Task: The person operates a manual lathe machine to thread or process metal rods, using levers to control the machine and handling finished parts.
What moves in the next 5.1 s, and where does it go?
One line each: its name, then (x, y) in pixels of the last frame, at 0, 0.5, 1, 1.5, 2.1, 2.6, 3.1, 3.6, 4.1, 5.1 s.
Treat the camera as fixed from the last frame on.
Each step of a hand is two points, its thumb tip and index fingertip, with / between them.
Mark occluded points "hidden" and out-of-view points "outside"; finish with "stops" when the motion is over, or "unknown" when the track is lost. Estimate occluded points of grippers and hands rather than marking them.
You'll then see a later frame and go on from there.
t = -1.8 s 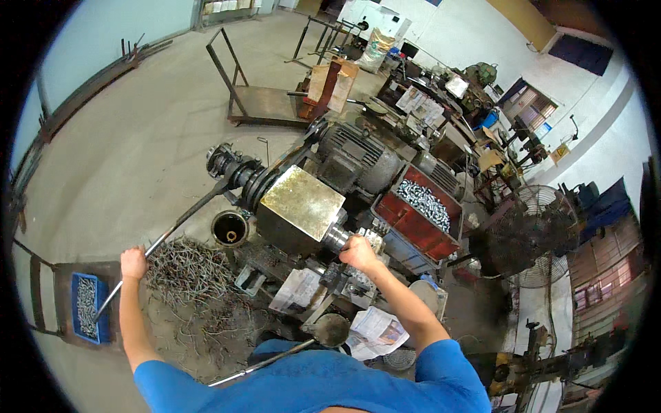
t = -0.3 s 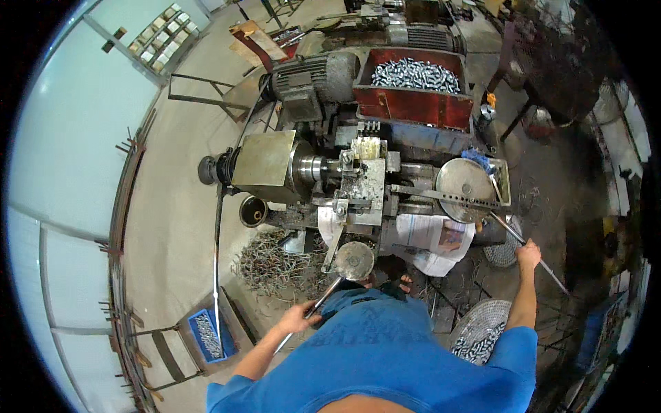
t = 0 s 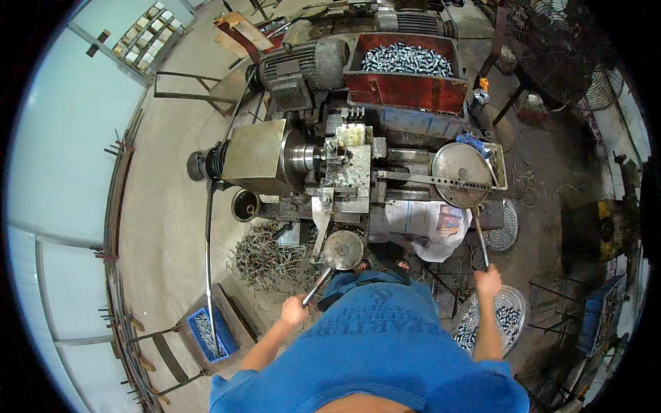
long curved steel collet lever: (208, 268) (208, 268) (208, 268) (208, 268) (208, 268) (216, 268) (231, 264) (227, 248) (216, 243) (224, 275)
steel carriage lever with large disc: (486, 263) (472, 267) (532, 219) (536, 225) stops
small silver metal sleeve: (324, 158) (324, 158) (324, 158) (324, 158) (324, 158) (320, 156) (326, 140) (420, 190) hidden hidden
small silver metal sleeve: hidden hidden hidden hidden hidden hidden hidden hidden (470, 330) (397, 242)
left hand: (308, 306)/(311, 301) (303, 307)/(304, 303) (305, 291)/(308, 289) (286, 237)/(278, 237) (290, 243)/(284, 239) (218, 276)/(217, 283) (247, 285)/(243, 289) (237, 258)/(237, 260) (226, 259)/(227, 263) (317, 234)/(327, 231)
right hand: (481, 273)/(488, 272) (466, 275)/(473, 276) (509, 219)/(524, 202) (461, 299)/(468, 292) (432, 208)/(433, 189) (327, 168)/(328, 161) (335, 154)/(340, 146) (419, 219)/(417, 196) (454, 333)/(461, 332) (411, 268)/(399, 250)

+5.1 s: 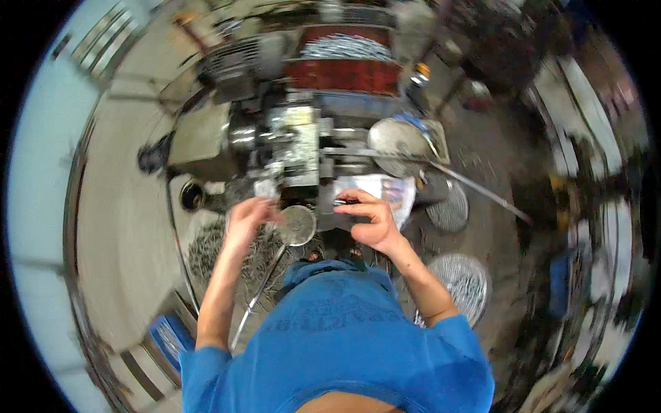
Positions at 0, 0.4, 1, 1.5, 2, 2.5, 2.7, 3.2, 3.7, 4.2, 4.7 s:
long curved steel collet lever: (180, 253) (180, 253) (180, 253) (180, 253) (178, 244) (152, 251) (161, 258) stops
steel cross-slide lever with small disc: (258, 294) (258, 294) (258, 294) (258, 294) (258, 294) (258, 294) (258, 294) (258, 294) (263, 284) stops
steel carriage lever with large disc: (482, 191) (482, 191) (482, 191) (482, 191) (482, 191) (482, 191) (482, 191) (486, 193) (473, 209) (419, 238) (471, 212)
small silver metal sleeve: (341, 202) (303, 200) (277, 192) (269, 141) (271, 138) stops
left hand: (264, 204)/(273, 203) (294, 192)/(310, 202) (276, 187)/(280, 200) (174, 260)/(174, 264) (184, 272)/(181, 272) (162, 252)/(158, 249) (233, 234)/(228, 232) (230, 235)/(227, 233) (275, 286)/(271, 279) (266, 283)/(266, 275) (271, 285)/(272, 278)
right hand: (358, 230)/(344, 212) (317, 226)/(303, 207) (293, 212)/(280, 202) (278, 149)/(279, 143) (274, 147)/(279, 140) (274, 154)/(276, 147) (295, 159)/(287, 146) (456, 196)/(460, 177) (463, 209)/(468, 207) (412, 244)/(416, 245) (464, 209)/(473, 206)

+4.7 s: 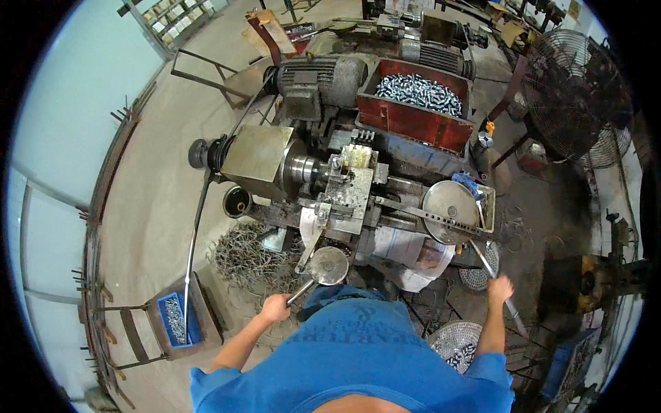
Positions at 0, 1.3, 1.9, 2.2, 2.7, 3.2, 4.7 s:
long curved steel collet lever: (190, 258) (190, 258) (215, 247) (214, 253) (214, 238) (205, 232) (225, 258)
steel carriage lever with large disc: (499, 286) (514, 274) stops
small silver metal sleeve: (324, 171) (324, 171) (321, 168) (328, 158) (399, 216) hidden hidden
small silver metal sleeve: hidden hidden hidden hidden hidden (437, 360) (338, 263)
left hand: (292, 307)/(294, 300) (268, 241)/(263, 240) (226, 265)/(218, 272) (225, 269)/(218, 273) (219, 251)/(219, 253) (212, 248)/(211, 253) (336, 263)/(331, 273)
right hand: (494, 281)/(503, 279) (374, 212)/(374, 193) (324, 185)/(329, 178) (335, 174)/(339, 167) (390, 246)/(392, 225) (424, 359)/(430, 360) (342, 293)/(335, 280)

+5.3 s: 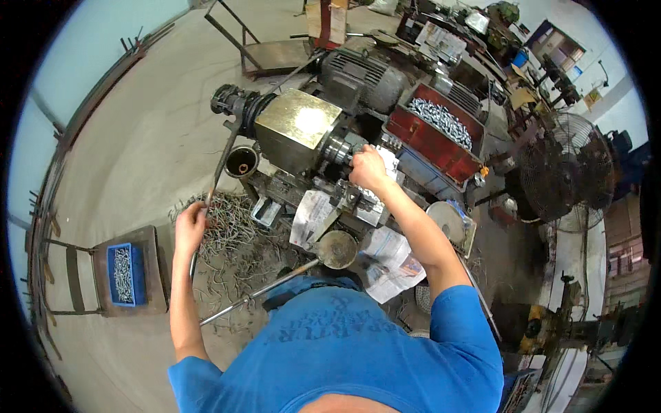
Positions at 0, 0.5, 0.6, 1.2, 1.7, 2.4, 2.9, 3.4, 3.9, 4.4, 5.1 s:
long curved steel collet lever: (207, 206) (205, 209) (206, 209) (174, 182) (182, 198) stops
steel carriage lever with large disc: (481, 298) (481, 298) (481, 298) (481, 298) (481, 298) (481, 298) (475, 299) (423, 314) (443, 314) (482, 296) (482, 296)
lathe carriage with tool post: (369, 196) (369, 196) (369, 196) (369, 196) (369, 196) (369, 196) (369, 185) (365, 183) (367, 185) (372, 187) (372, 187)
left hand: (203, 214)/(207, 208) (210, 231)/(203, 230) (209, 232)/(203, 232) (173, 195)/(170, 185) (250, 216)/(251, 210) (259, 251)/(259, 245) (255, 295)/(250, 285) (244, 293)/(246, 291) (245, 297)/(246, 295) (248, 238)/(246, 236) (260, 220)/(254, 217)
right hand: (356, 176)/(356, 169) (350, 173)/(352, 167) (351, 174)/(354, 169) (369, 193)/(367, 176) (415, 331)/(420, 317) (464, 316)/(478, 303) (473, 312)/(478, 309) (408, 339)/(412, 341) (441, 332)/(446, 336) (438, 288)/(457, 279) (413, 331)/(416, 323)

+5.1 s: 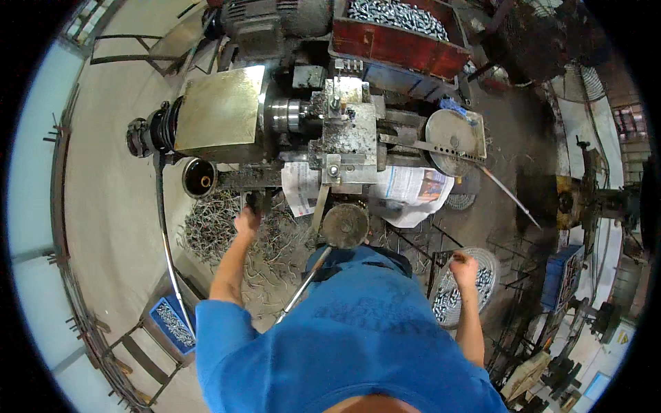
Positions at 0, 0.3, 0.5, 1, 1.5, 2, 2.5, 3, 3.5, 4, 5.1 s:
long curved steel collet lever: (165, 243) (165, 243) (165, 243) (192, 259) (185, 248) (189, 233) (217, 249) (299, 288) (299, 288) (299, 288) (197, 263)
small silver metal sleeve: (312, 116) (312, 116) (312, 116) (301, 111) (351, 104) hidden hidden hidden hidden hidden hidden
small silver metal sleeve: hidden hidden hidden hidden hidden hidden (439, 291) (449, 272) (390, 217) (378, 213) (302, 108)
left hand: (252, 213)/(245, 212) (258, 215)/(248, 213) (235, 218)/(231, 212) (211, 263)/(200, 269) (198, 241)/(198, 245) (181, 236)/(182, 241) (180, 239)/(176, 241) (188, 239)/(179, 229) (368, 204)/(377, 204) (368, 214)/(358, 226) (212, 280)/(204, 280)
right hand: (455, 260)/(456, 248) (419, 178)/(414, 157) (332, 141)/(324, 124) (310, 128)/(311, 121) (368, 142)/(357, 103) (423, 282)/(427, 278) (426, 296)/(428, 294) (437, 276)/(439, 276) (399, 259)/(398, 246) (376, 252)/(381, 244) (314, 127)/(308, 119)

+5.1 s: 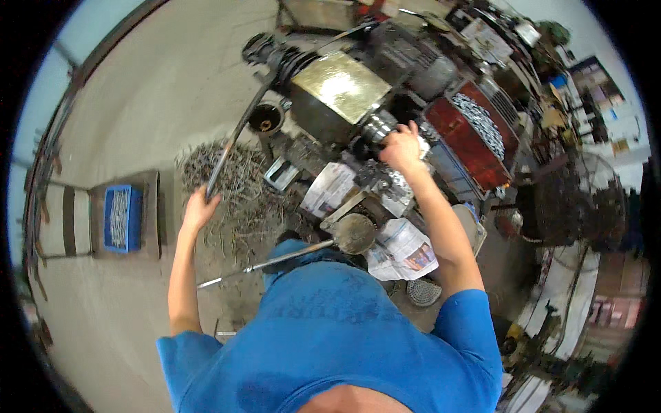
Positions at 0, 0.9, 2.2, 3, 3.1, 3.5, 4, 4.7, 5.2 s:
long curved steel collet lever: (217, 173) (189, 145) (189, 145) (189, 145) (189, 145) (189, 145) (189, 145) (198, 156) (214, 165)
steel cross-slide lever with small disc: (264, 264) (264, 264) (277, 256) (274, 257) (272, 263) stops
steel carriage lever with large disc: hidden hidden (429, 312) (471, 311) (481, 304) stops
small silver metal sleeve: (390, 137) (393, 146) (393, 146) (393, 146) (393, 146) (393, 146) (393, 146) (385, 137) (447, 121)
left hand: (217, 196)/(209, 190) (259, 173)/(253, 167) (280, 257)/(288, 249) (282, 260)/(285, 252) (285, 248)/(287, 241) (271, 176)/(265, 165) (277, 180)/(270, 175) (210, 173)/(193, 166) (223, 179)/(218, 178)
right hand: (387, 155)/(386, 147) (420, 198)/(420, 179) (417, 321)/(423, 324) (464, 307)/(474, 308) (471, 296)/(485, 293) (402, 317)/(413, 311) (416, 308)/(422, 303) (381, 156)/(383, 152) (429, 145)/(434, 134)

